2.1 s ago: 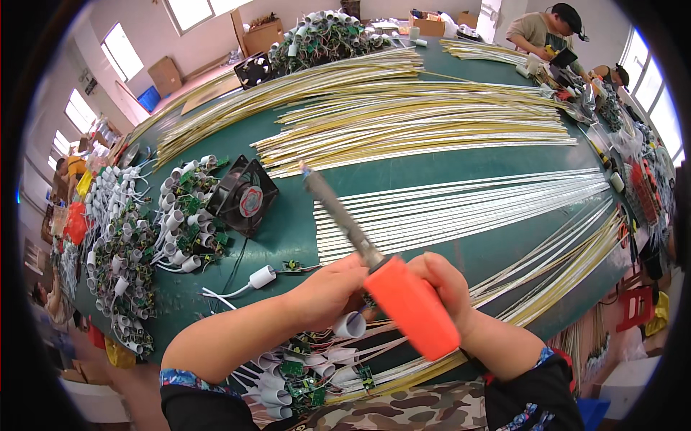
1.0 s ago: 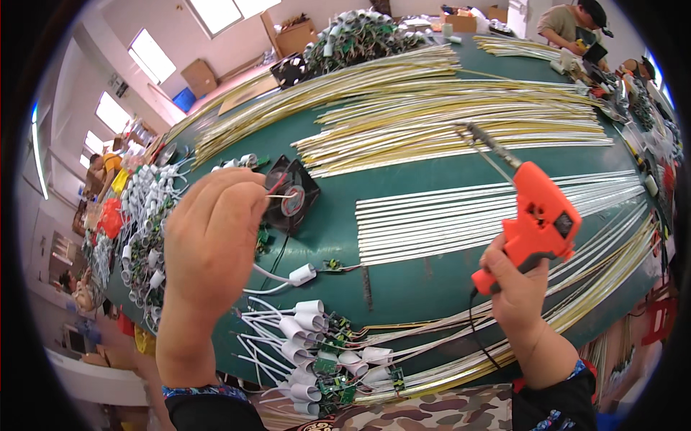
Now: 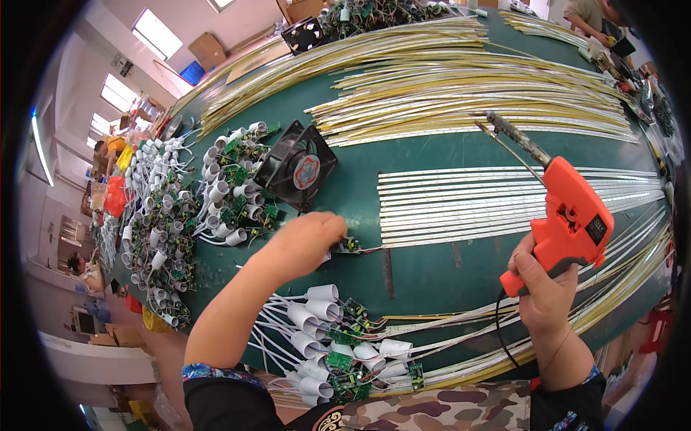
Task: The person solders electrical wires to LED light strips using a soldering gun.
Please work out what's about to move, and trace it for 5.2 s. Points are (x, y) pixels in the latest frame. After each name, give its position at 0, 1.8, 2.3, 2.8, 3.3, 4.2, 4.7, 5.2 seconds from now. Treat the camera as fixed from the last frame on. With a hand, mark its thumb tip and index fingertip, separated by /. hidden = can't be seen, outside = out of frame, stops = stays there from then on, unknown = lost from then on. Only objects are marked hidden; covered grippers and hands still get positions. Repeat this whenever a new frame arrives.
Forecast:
orange soldering gun: (570, 215) (473, 274) (468, 275) (476, 272) (477, 269) (473, 271) (467, 271) (479, 263)
circuit board with white end cap and wires: (333, 250) hidden (352, 260) stops
right hand: (520, 256)/(526, 247) (466, 314)/(467, 281) (461, 312)/(464, 283) (467, 312)/(468, 283) (468, 312)/(471, 278) (467, 310)/(468, 277) (460, 312)/(463, 275) (469, 305)/(469, 274)

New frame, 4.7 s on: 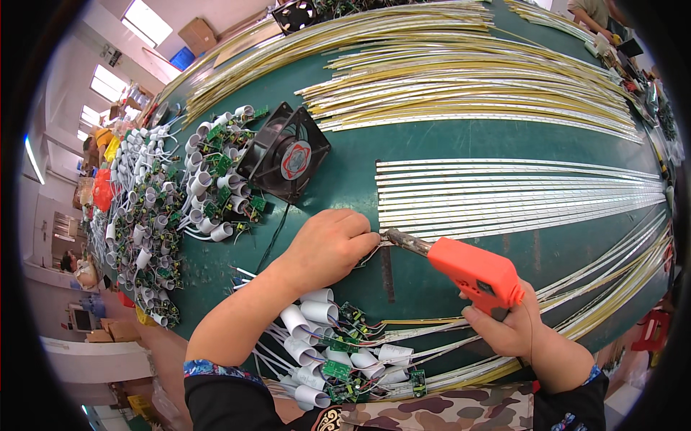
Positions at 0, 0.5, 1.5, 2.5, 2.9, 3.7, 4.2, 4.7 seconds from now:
orange soldering gun: (473, 274) (487, 266) (489, 267) (486, 268) (476, 275) (484, 270) (488, 270) (500, 265)
circuit board with white end cap and wires: (347, 259) (346, 258) (343, 256) (345, 257) (346, 256) (347, 255) (343, 256) (334, 252)
left hand: (363, 248)/(375, 240) (366, 250)/(374, 242) (370, 248)/(374, 241) (367, 246)/(376, 240) (367, 247)/(379, 239) (369, 248)/(379, 240) (366, 248)/(378, 241) (339, 270)/(344, 237)
right hand: (465, 317)/(469, 278) (476, 312)/(476, 277) (479, 313)/(482, 278) (477, 313)/(480, 278) (469, 316)/(474, 276) (475, 315)/(479, 278) (479, 316)/(483, 277) (488, 313)/(491, 272)

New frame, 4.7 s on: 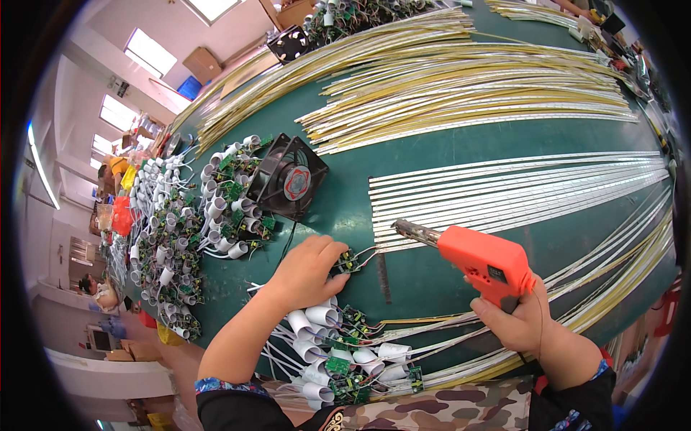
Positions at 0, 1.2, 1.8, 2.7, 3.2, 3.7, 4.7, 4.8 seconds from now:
orange soldering gun: (484, 262) (610, 226) (608, 217) (588, 214) (510, 255) (511, 242) (492, 255) (502, 255)
circuit board with white end cap and wires: (340, 264) (295, 294) (332, 305) stops
circuit board with white end cap and wires: (242, 249) (242, 249) (234, 254) (242, 253) (403, 293) (441, 300) (448, 296) (444, 300)
long white LED strip: (518, 225) (494, 258) (500, 311) (500, 311) hidden hidden hidden hidden
long white LED strip: (518, 220) (493, 245) (499, 305) (499, 305) hidden hidden hidden hidden
left hand: (343, 279)/(344, 248) (291, 310)/(293, 280) (253, 268)/(249, 254) (254, 257)/(248, 252) (404, 234)/(412, 240) (454, 245)/(449, 253) (447, 238)/(440, 245) (450, 252)/(442, 252)
right hand: (476, 309)/(476, 270) (580, 280)/(589, 224) (586, 275)/(589, 221) (562, 271)/(565, 213) (469, 287)/(530, 205) (455, 284)/(501, 216) (456, 289)/(510, 225) (466, 282)/(511, 225)

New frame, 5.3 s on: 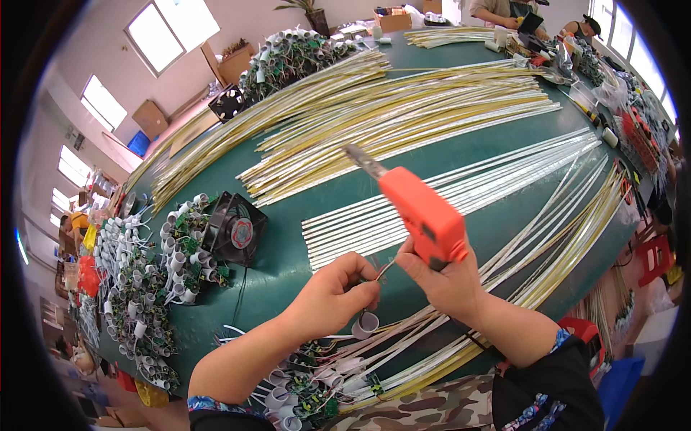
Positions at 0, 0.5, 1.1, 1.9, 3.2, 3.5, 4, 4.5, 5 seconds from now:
orange soldering gun: (423, 215) (408, 253) (454, 227) (392, 281) (392, 281) (395, 278) (399, 278) (398, 278) (392, 276)
circuit board with white end cap and wires: (366, 312) (361, 316) (239, 273) (300, 281) (300, 282) (300, 282) (295, 280) (294, 286) (297, 279)
left hand: (377, 289)/(372, 284) (372, 273)/(371, 280) (251, 280)/(244, 278) (314, 277)/(306, 282) (315, 278)/(305, 282) (314, 278)/(304, 282) (309, 288)/(305, 280) (309, 296)/(306, 292) (310, 277)/(305, 278)
right hand: (398, 263)/(413, 219) (394, 280)/(403, 251) (419, 282)/(416, 243) (393, 316)/(388, 286) (393, 318)/(390, 286) (395, 317)/(393, 283) (399, 315)/(397, 281) (398, 316)/(396, 284) (392, 313)/(389, 282)

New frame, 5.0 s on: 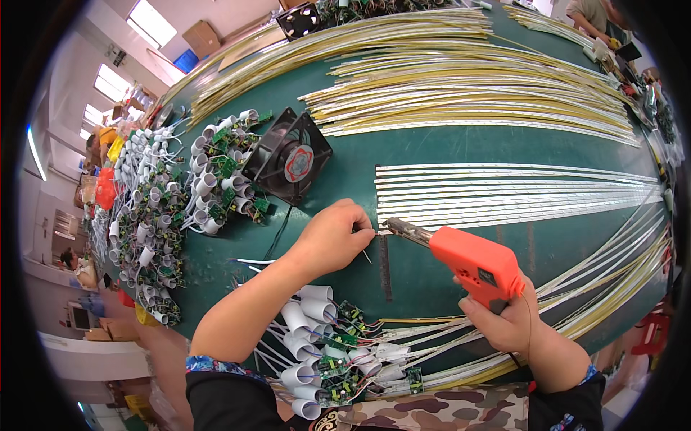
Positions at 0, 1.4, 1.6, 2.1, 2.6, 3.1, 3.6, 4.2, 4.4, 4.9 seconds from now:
circuit board with white end cap and wires: (353, 232) (355, 232) (354, 233) (346, 231) (350, 237) (352, 237) (353, 237) (353, 237) (353, 236) (341, 240)
left hand: (369, 234)/(363, 233) (371, 232)/(362, 233) (369, 232)/(361, 233) (348, 247)/(361, 239) (367, 240)/(370, 232) (365, 240)/(375, 234) (365, 241)/(376, 235) (367, 241)/(376, 235) (367, 240)/(376, 235) (355, 244)/(363, 220)
right hand: (462, 306)/(470, 269) (466, 307)/(474, 268) (468, 309)/(476, 269) (471, 309)/(481, 264) (470, 308)/(478, 267) (465, 307)/(472, 267) (460, 308)/(467, 262) (465, 308)/(474, 264) (464, 308)/(474, 264) (473, 307)/(484, 255)

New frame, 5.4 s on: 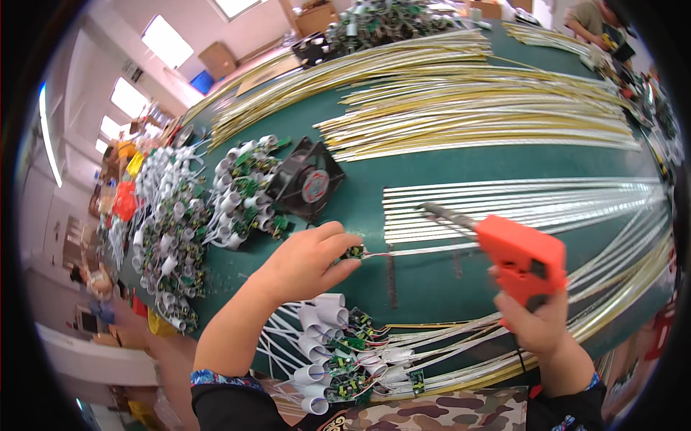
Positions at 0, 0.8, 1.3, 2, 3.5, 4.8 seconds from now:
orange soldering gun: (520, 256) (565, 239) (573, 231) (482, 321) (571, 224) (474, 267)
circuit board with white end cap and wires: (350, 253) (335, 378) stops
circuit board with white end cap and wires: hidden (242, 218) (321, 258) (443, 325) (205, 255) (366, 244)
long white LED strip: (475, 246) (505, 341) (505, 341) hidden hidden hidden
left hand: (355, 266)/(360, 244) (252, 228)/(249, 214) (314, 240)/(328, 224) (471, 255)/(469, 267) (222, 188)/(226, 187) (387, 240)/(378, 246)
right hand: (503, 301)/(512, 250) (538, 285)/(550, 236) (541, 275)/(537, 246) (458, 308)/(530, 257) (518, 269)/(527, 256) (466, 305)/(464, 276)

